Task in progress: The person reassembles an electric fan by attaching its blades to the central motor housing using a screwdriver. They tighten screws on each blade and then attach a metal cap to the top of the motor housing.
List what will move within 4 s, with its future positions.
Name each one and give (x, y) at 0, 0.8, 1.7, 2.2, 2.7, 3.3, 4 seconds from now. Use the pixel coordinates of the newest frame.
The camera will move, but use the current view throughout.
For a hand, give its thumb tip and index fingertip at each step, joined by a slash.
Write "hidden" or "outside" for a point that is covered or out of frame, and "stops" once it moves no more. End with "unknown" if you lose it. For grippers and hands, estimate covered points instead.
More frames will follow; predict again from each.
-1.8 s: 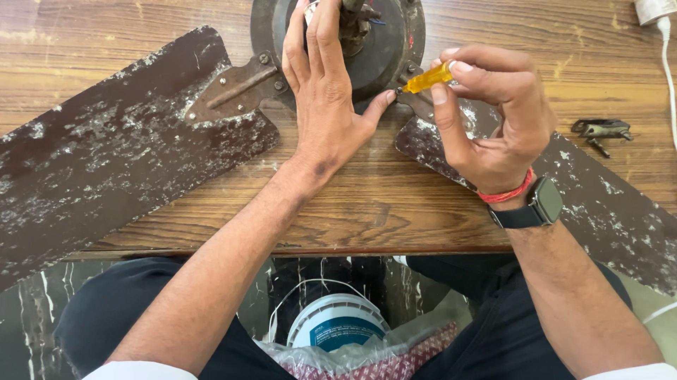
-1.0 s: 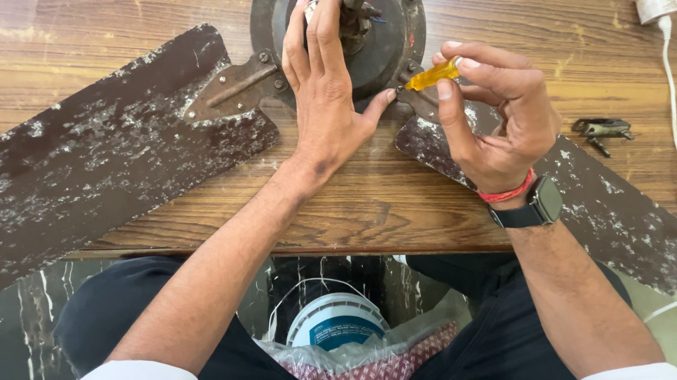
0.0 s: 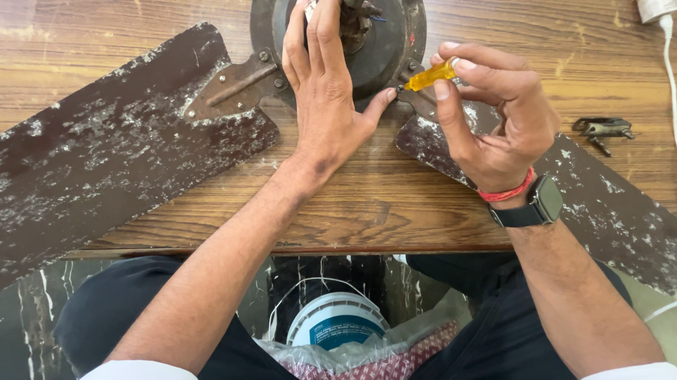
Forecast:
yellow screwdriver: (429, 77) (432, 73) (441, 83) (431, 100) hidden hidden (434, 86)
right hand: (440, 80)/(465, 66) (440, 78)/(467, 69) (452, 85)/(469, 71) (435, 97)/(453, 80) (409, 113)/(421, 102) (427, 115)/(440, 98) (435, 78)/(453, 58)

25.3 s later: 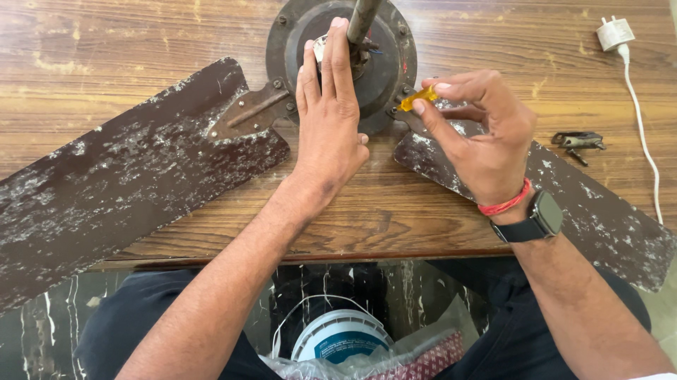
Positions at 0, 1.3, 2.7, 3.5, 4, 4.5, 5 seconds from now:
yellow screwdriver: (419, 98) (416, 98) (417, 99) (480, 104) (561, 96) (431, 164) (395, 190)
left hand: (356, 128)/(338, 28) (354, 129)/(336, 27) (355, 130)/(338, 23) (362, 137)/(333, 18) (363, 116)/(340, 24) (367, 105)/(345, 20) (364, 102)/(346, 16)
right hand: (422, 104)/(443, 100) (421, 107)/(445, 91) (412, 103)/(435, 92) (503, 68)/(497, 49) (549, 93)/(551, 90) (430, 178)/(420, 154) (402, 206)/(388, 177)

